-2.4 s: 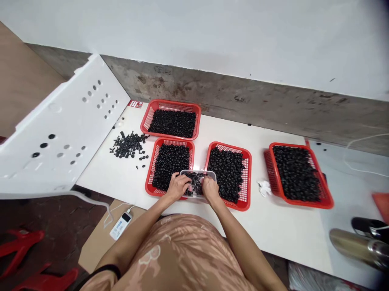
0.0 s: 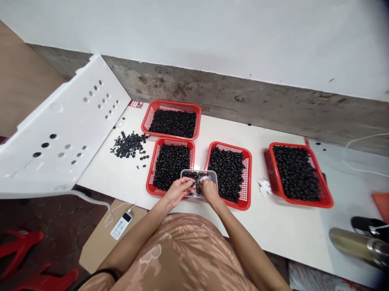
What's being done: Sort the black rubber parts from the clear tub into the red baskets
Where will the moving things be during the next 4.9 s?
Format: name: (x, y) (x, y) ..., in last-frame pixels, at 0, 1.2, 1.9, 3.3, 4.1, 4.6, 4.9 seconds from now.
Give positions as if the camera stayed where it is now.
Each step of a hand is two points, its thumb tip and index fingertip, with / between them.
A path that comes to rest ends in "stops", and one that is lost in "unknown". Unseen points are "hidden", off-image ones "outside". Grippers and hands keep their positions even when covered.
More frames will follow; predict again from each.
small bunch of black rubber parts: (193, 185) (197, 189) (196, 189) (197, 188) (197, 188) (198, 190) (200, 193)
left hand: (193, 182)/(194, 182) (196, 189)/(199, 192) (197, 190)/(199, 188) (198, 187)/(201, 190) (197, 185)/(197, 189) (199, 190)/(198, 196) (201, 194)/(199, 200)
right hand: (202, 185)/(200, 187) (201, 187)/(194, 185) (201, 188)/(195, 185) (197, 191)/(195, 181) (194, 190)/(194, 181) (195, 192)/(194, 185) (197, 197)/(194, 192)

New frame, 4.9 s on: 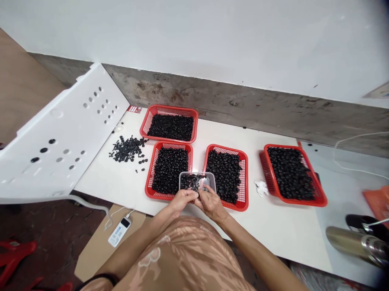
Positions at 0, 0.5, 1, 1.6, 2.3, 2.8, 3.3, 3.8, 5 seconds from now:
small bunch of black rubber parts: (198, 194) (201, 198) (203, 202) hidden hidden hidden hidden hidden hidden
left hand: (199, 196)/(198, 201) (201, 198)/(203, 197) (203, 203)/(204, 207) (196, 186)/(197, 188) (202, 180)/(204, 181) (188, 191)/(189, 195) (189, 182)/(190, 190) (190, 186)/(192, 188) (193, 186)/(196, 182)
right hand: (196, 199)/(193, 194) (199, 200)/(197, 190) (204, 204)/(201, 194) (220, 191)/(217, 188) (219, 190)/(216, 187) (213, 187)/(210, 185) (203, 184)/(201, 186) unknown

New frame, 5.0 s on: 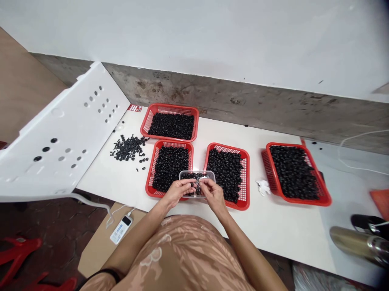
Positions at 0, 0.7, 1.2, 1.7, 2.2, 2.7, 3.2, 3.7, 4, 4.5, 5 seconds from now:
small bunch of black rubber parts: (196, 185) (194, 185) (189, 186) (183, 180) (185, 185) (193, 187) stops
left hand: (193, 184)/(196, 181) (193, 188)/(194, 179) (190, 186)/(190, 175) (183, 181)/(184, 178) (185, 184)/(187, 183) (192, 185)/(194, 185) (191, 185)/(194, 186) (191, 186)/(191, 177) (191, 183)/(190, 175) (192, 184)/(191, 177) (192, 184)/(193, 181)
right hand: (200, 184)/(199, 184) (198, 184)/(196, 185) (196, 190)/(188, 183) (203, 184)/(202, 187) (199, 182)/(198, 183) (194, 189)/(191, 185) (197, 186)/(191, 183) (198, 187)/(193, 183) (197, 185)/(193, 180) (197, 185)/(192, 180) (193, 185)/(193, 179)

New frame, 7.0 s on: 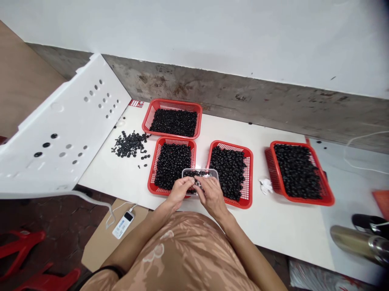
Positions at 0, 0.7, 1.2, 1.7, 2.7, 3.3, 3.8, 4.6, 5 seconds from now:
small bunch of black rubber parts: (196, 182) (198, 185) (198, 185) (195, 182) (198, 185) (200, 187) stops
left hand: (195, 180)/(197, 184) (197, 183)/(199, 186) (198, 183)/(201, 185) (197, 180)/(199, 184) (198, 184)/(200, 187) (200, 185)/(201, 190) (200, 186)/(201, 190) (201, 187)/(202, 192) (200, 189)/(200, 195)
right hand: (197, 186)/(194, 177) (200, 184)/(196, 182) (201, 183)/(197, 180) (194, 183)/(194, 175) (197, 188)/(194, 177) (203, 186)/(197, 182) (205, 189)/(197, 183) (197, 188)/(201, 187) (197, 189)/(199, 188)

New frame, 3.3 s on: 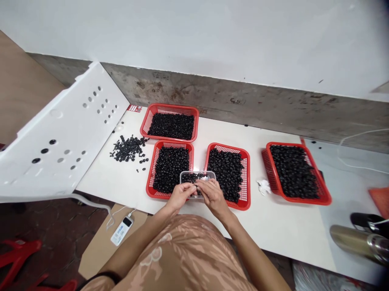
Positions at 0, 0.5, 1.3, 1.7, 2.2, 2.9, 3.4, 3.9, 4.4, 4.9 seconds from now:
left hand: (197, 187)/(198, 192) (197, 188)/(199, 192) (198, 189)/(199, 194) (198, 191)/(198, 197) (192, 187)/(195, 192) (202, 184)/(203, 185) (192, 191)/(194, 194) (195, 193)/(197, 193) (193, 187)/(192, 184) (191, 182)/(192, 183)
right hand: (200, 188)/(194, 184) (202, 191)/(194, 185) (194, 190)/(198, 189) (194, 192)/(196, 190) (197, 189)/(198, 186) (219, 186)/(217, 182) (219, 187)/(216, 185) (214, 183)/(210, 181) (198, 181)/(200, 184) (200, 179)/(197, 179)

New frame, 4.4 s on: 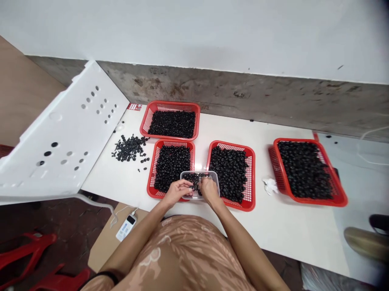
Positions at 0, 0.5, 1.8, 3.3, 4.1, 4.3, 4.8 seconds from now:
small bunch of black rubber parts: (191, 188) (193, 187) (197, 188) (196, 189) (193, 192) (193, 199) (187, 203)
left hand: (192, 189)/(192, 185) (191, 184)/(193, 184) (197, 185)/(197, 189) (193, 187)/(194, 185) (191, 193)/(192, 189) (193, 203)/(194, 197) (187, 204)/(188, 201)
right hand: (200, 181)/(201, 184) (200, 180)/(198, 179) (200, 185)/(196, 182) (203, 185)/(202, 188) (194, 193)/(194, 198) (192, 204)/(196, 210) (201, 187)/(200, 190)

